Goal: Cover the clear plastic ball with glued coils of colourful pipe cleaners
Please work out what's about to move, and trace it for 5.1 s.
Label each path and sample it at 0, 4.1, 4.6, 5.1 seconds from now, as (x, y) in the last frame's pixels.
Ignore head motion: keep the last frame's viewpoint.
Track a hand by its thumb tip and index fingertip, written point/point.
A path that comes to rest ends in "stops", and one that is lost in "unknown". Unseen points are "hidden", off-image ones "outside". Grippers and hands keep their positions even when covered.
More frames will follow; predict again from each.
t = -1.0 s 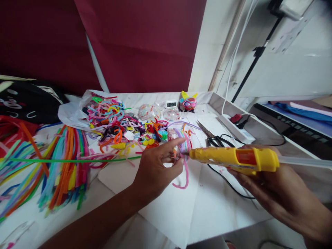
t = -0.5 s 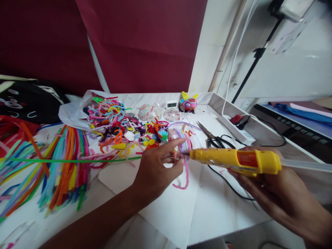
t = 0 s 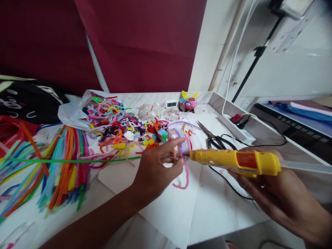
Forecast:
yellow hot glue gun: (236, 160) (239, 171) (242, 169) (245, 167)
left hand: (182, 160)/(186, 140) (183, 162)/(187, 138) (184, 160)/(186, 137) (184, 156)/(179, 133)
right hand: (237, 177)/(234, 166) (235, 180)/(236, 173) unknown

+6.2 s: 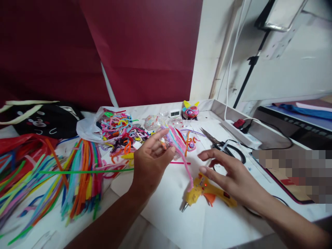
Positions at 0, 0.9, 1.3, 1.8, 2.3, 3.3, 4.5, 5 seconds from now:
clear plastic ball with pipe cleaner coils: (172, 141) (180, 143) (180, 144) (180, 144) (180, 144) (183, 146) (183, 150) (182, 146)
pink pipe cleaner: (186, 165) (196, 162) (191, 157) (187, 152) (185, 152) (185, 154) (184, 158) (190, 172)
left hand: (177, 149)/(168, 130) (184, 156)/(172, 129) (186, 156)/(173, 131) (186, 155)/(174, 132) (187, 155)/(175, 133) (187, 154)/(177, 135) (184, 155)/(177, 140) (186, 157)/(176, 137)
right hand: (201, 168)/(199, 162) (194, 160)/(192, 163) (195, 163)/(191, 159) (197, 164)/(187, 150) (197, 165)/(185, 152) (196, 168)/(188, 157) (190, 174)/(184, 163) (189, 155)/(193, 148)

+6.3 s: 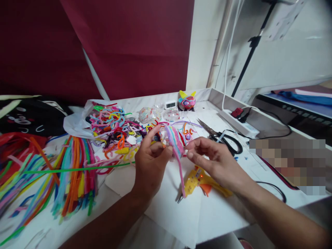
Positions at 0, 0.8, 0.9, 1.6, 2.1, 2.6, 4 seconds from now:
pink pipe cleaner: (180, 166) (179, 166) (180, 167) (177, 156) (173, 151) stops
left hand: (174, 147)/(159, 127) (171, 144)/(154, 125) (170, 143)/(155, 126) (169, 141)/(155, 129) (169, 143)/(156, 131) stops
right hand: (186, 154)/(186, 153) (174, 161)/(178, 170) (173, 161)/(180, 171) (179, 162)/(177, 156) (180, 163)/(171, 151) (181, 164)/(172, 151) (183, 166)/(173, 153)

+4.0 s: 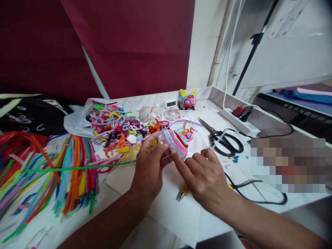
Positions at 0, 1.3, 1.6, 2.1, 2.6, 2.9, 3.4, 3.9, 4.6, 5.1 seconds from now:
clear plastic ball with pipe cleaner coils: (173, 144) (174, 144) (175, 145) (174, 144) (168, 138) (164, 132) (161, 114) (165, 117) (166, 117) (168, 115)
pink pipe cleaner: (175, 151) (176, 152) (177, 153) (176, 153) (167, 146) (160, 139) (159, 123) (163, 126) (164, 126) (166, 125)
left hand: (169, 143)/(160, 131) (172, 145)/(161, 133) (171, 144)/(159, 132) (167, 144)/(156, 132) (157, 139)/(149, 126) (149, 134)/(144, 122) (140, 118)/(137, 110) (147, 122)/(142, 113) (151, 122)/(141, 109) (156, 120)/(148, 108)
right hand: (184, 165)/(174, 151) (183, 167)/(175, 154) (184, 170)/(175, 155) (183, 169)/(174, 155) (180, 162)/(171, 149) (175, 153)/(167, 145) (175, 128)/(166, 130) (173, 129)/(187, 132) (175, 129)/(187, 121) (179, 128)/(189, 120)

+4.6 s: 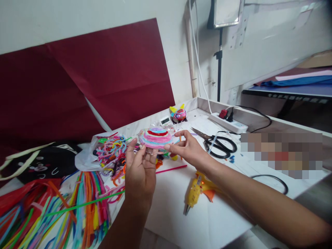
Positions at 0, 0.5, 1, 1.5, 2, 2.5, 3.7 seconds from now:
clear plastic ball with pipe cleaner coils: (156, 140) (155, 138) (154, 139) (153, 139) (153, 142) (160, 145) (168, 150)
pink pipe cleaner: (156, 147) (156, 147) (158, 148) (161, 151) (163, 157) (168, 167) (169, 174)
left hand: (145, 147)/(135, 138) (146, 145)/(139, 137) (155, 147)/(135, 138) (149, 145)/(132, 139) (146, 144)/(130, 140) (153, 146)/(139, 137) (159, 149)/(156, 142)
right hand: (164, 148)/(175, 137) (165, 147)/(176, 137) (163, 150)/(175, 138) (164, 151)/(172, 139) (166, 156)/(167, 139) (167, 168)/(164, 130) (168, 170)/(164, 134)

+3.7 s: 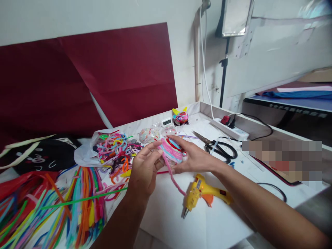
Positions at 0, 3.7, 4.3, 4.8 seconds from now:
yellow hot glue gun: (202, 188) hidden (206, 181) (209, 181)
clear plastic ball with pipe cleaner coils: (171, 151) (156, 144) stops
left hand: (163, 149)/(160, 142) (152, 147)/(144, 141) stops

